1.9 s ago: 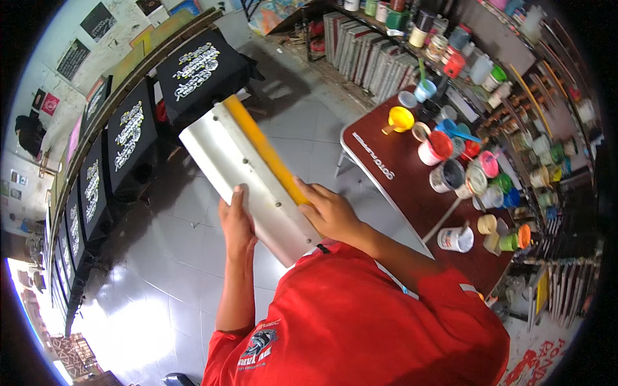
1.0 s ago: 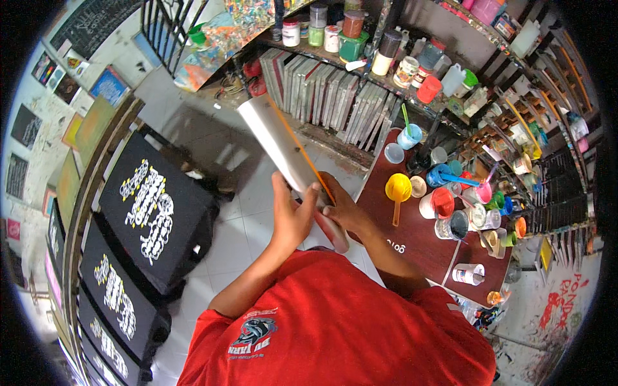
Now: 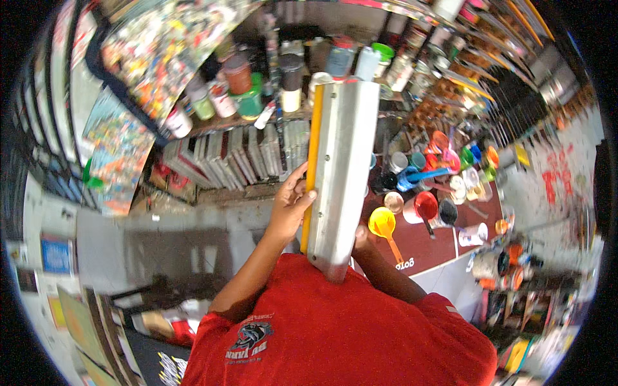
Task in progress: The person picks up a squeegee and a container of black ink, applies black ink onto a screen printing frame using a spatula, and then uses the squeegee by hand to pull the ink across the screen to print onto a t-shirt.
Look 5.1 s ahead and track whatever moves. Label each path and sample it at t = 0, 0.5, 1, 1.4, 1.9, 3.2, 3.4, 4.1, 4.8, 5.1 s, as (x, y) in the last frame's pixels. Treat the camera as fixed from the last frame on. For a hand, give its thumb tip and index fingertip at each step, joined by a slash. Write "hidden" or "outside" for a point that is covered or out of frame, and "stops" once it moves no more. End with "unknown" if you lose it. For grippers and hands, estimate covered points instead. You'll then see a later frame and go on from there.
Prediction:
aluminium squeegee with yellow blade: (338, 176) (353, 153) (417, 230) (411, 272) (386, 311) (371, 348) (374, 347) (139, 300) (73, 215) (61, 224)
black ink container: (383, 183) (383, 183) (383, 183) (383, 183) (383, 183) (389, 182) (390, 176) (333, 291) (88, 320) (77, 305)
long black spatula: hidden hidden (389, 150) (389, 150) (389, 150) (386, 152) (389, 147) (393, 270) (56, 331) (53, 320)
left hand: (315, 194)/(307, 166) (314, 171)/(325, 150) (334, 235)/(375, 193) (355, 259)/(388, 225) (360, 202)/(362, 191) (382, 197)/(378, 184) (384, 192)/(384, 176) (327, 277)/(359, 281) (99, 315)/(110, 339) (87, 297)/(93, 318)
right hand: (357, 225)/(315, 206) (344, 204)/(327, 174) (362, 247)/(378, 222) (419, 301)/(421, 277) (382, 327)/(386, 322) (355, 362)/(357, 360) (361, 347)/(368, 349) (129, 289)/(133, 297) (71, 211)/(73, 206) (59, 220)/(60, 218)

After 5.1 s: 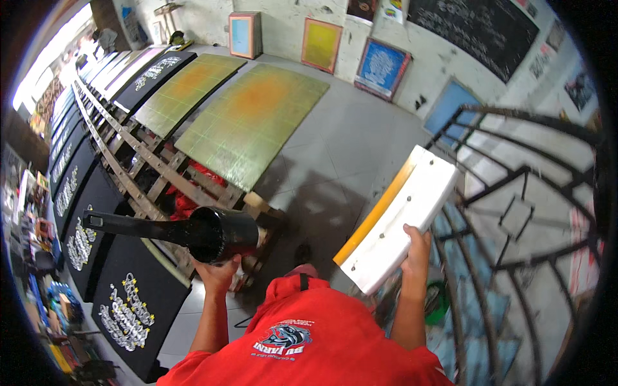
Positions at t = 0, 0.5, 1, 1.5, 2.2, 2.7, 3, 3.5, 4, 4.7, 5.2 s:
aluminium squeegee with yellow blade: (398, 220) (418, 134) (377, 63) (360, 43) (245, 17) (187, 26) (161, 40) (156, 52) (155, 55) (155, 50) (151, 30)
black ink container: (222, 234) (299, 97) (302, 59) (275, 28) (232, 25) (192, 25) (187, 27) (173, 34) (170, 32) (169, 32) (161, 34)
long black spatula: (141, 228) (258, 66) (278, 41) (256, 18) (222, 22) (185, 22) (188, 22) (177, 26) (175, 23) (177, 21) (166, 25)
left hand: (238, 257)/(211, 233) (308, 128)/(281, 117) (308, 80)/(284, 79) (283, 43)/(263, 47) (240, 32)/(228, 40) (199, 30)/(190, 38) (193, 30)/(189, 37) (179, 35)/(178, 41) (175, 34)/(174, 38) (174, 35)/(175, 38) (167, 38)/(164, 41)
right hand: (407, 227)/(410, 215) (422, 130)/(426, 129) (382, 56)/(381, 59) (361, 36)/(361, 40) (247, 12)/(246, 15) (188, 23)/(186, 26) (160, 40)/(158, 43) (157, 51)/(157, 55) (153, 50)/(154, 54) (158, 49)/(154, 50) (147, 30)/(140, 33)

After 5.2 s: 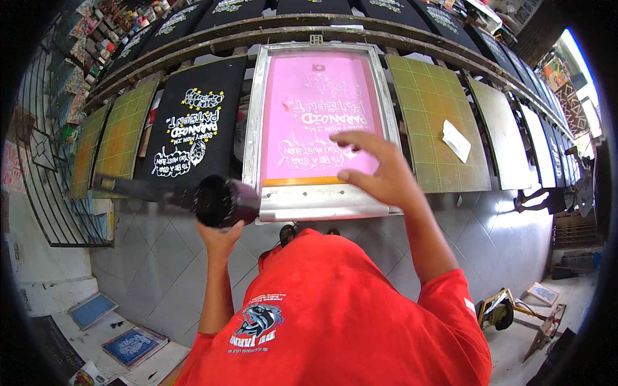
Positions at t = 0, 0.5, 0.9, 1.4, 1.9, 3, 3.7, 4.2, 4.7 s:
black ink container: (226, 202) (309, 161) (318, 164) (319, 165) (320, 172) (306, 165) (302, 172) (311, 169) (308, 174)
long black spatula: (150, 191) (242, 119) (311, 98) (359, 114) (361, 146) (353, 142) (347, 144) (339, 148) (346, 135)
left hand: (243, 222)/(216, 195) (317, 190)/(302, 149) (322, 194)/(311, 145) (325, 189)/(309, 146) (324, 194)/(309, 147) (311, 189)/(294, 144) (308, 194)/(292, 149) (314, 193)/(299, 147) (310, 199)/(295, 153)
right hand: (338, 178)/(336, 138) (238, 124)/(227, 98) (275, 84)/(278, 106) (359, 82)/(351, 113) (324, 149)/(335, 158) (350, 125)/(340, 148) (308, 134)/(315, 152) (316, 135)/(319, 157) (368, 117)/(349, 133)

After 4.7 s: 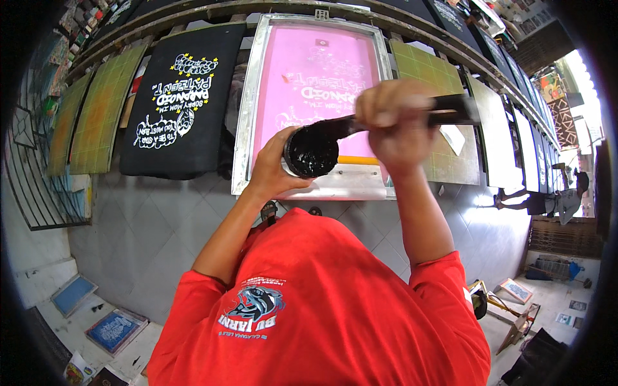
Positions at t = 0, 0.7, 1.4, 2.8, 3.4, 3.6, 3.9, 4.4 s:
black ink container: (310, 152) (295, 151) (303, 154) (291, 142) (287, 140) (289, 138) stops
long black spatula: (386, 118) (372, 126) (379, 129) (355, 134) (365, 137) (355, 135) (362, 154) (374, 130)
left hand: (310, 178)/(298, 128) (297, 175)/(282, 128) (304, 174)/(290, 127) (301, 167)/(282, 121) (300, 164)/(282, 116) (300, 167)/(284, 117) (302, 169)/(288, 117) (300, 163)/(285, 113)
right hand: (416, 104)/(386, 116) (362, 116)/(347, 131) (330, 142)/(340, 146) (338, 119)/(332, 129) (332, 124)/(329, 140) (318, 134)/(327, 147) (333, 159)/(344, 157) (342, 130)/(344, 150)

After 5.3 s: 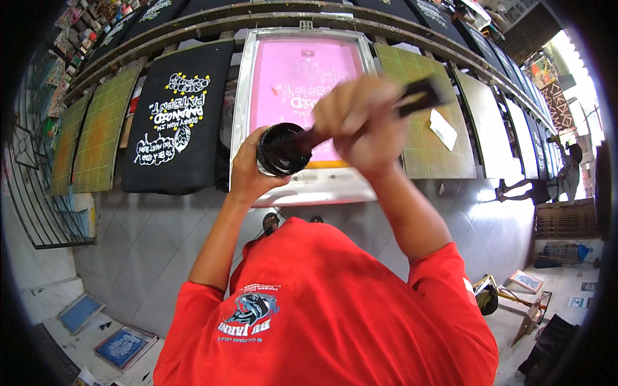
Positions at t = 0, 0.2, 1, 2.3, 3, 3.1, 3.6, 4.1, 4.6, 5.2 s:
black ink container: (283, 150) (279, 148) (286, 149) (287, 155) (290, 154) (285, 152) (277, 142) (275, 132) (276, 130) (276, 124)
long black spatula: (357, 118) (344, 143) (333, 193) (337, 143) (346, 130) (350, 107) (342, 122) (338, 144) (339, 144) (337, 137)
left hand: (288, 170)/(266, 125) (288, 173)/(267, 127) (293, 179)/(274, 128) (292, 179)/(273, 131) (288, 179)/(272, 130) (287, 176)/(271, 128) (273, 164)/(261, 121) (270, 153)/(263, 110) (278, 150)/(264, 110) (279, 143)/(266, 109)
right hand: (380, 95)/(351, 116) (321, 136)/(321, 149) (304, 212)/(323, 197) (302, 139)/(312, 153) (342, 113)/(334, 132) (366, 88)/(344, 109) (396, 99)/(368, 97) (373, 140)/(358, 140) (379, 144)/(367, 141) (384, 148)/(372, 145)

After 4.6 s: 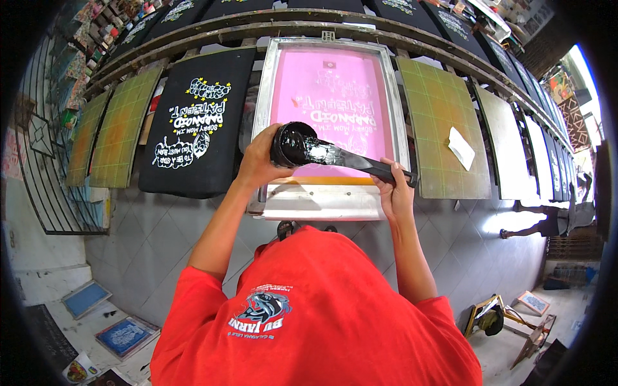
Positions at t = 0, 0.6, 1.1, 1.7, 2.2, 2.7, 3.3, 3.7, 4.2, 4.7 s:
black ink container: (294, 146) (293, 139) (293, 126) (321, 75) (308, 70) (277, 82) (249, 94) (241, 97) (244, 92) (275, 93)
long black spatula: (355, 162) (354, 154) (350, 138) (387, 74) (390, 71) (357, 78) (324, 78) (305, 84) (304, 91) (365, 65)
left hand: (295, 165)/(283, 125) (296, 158)/(284, 124) (299, 145)/(287, 117) (328, 91)/(312, 70) (320, 85)/(301, 64) (290, 96)/(269, 74) (263, 107)/(241, 86) (256, 110)/(232, 91) (258, 103)/(236, 84) (283, 110)/(260, 82)
right hand: (395, 164)/(383, 161) (400, 168)/(388, 164) (401, 166)/(390, 159) (422, 97)/(414, 94) (402, 79)/(401, 76) (355, 93)/(353, 83) (326, 97)/(319, 90) (306, 108)/(303, 104) (311, 107)/(304, 99) (407, 72)/(397, 71)

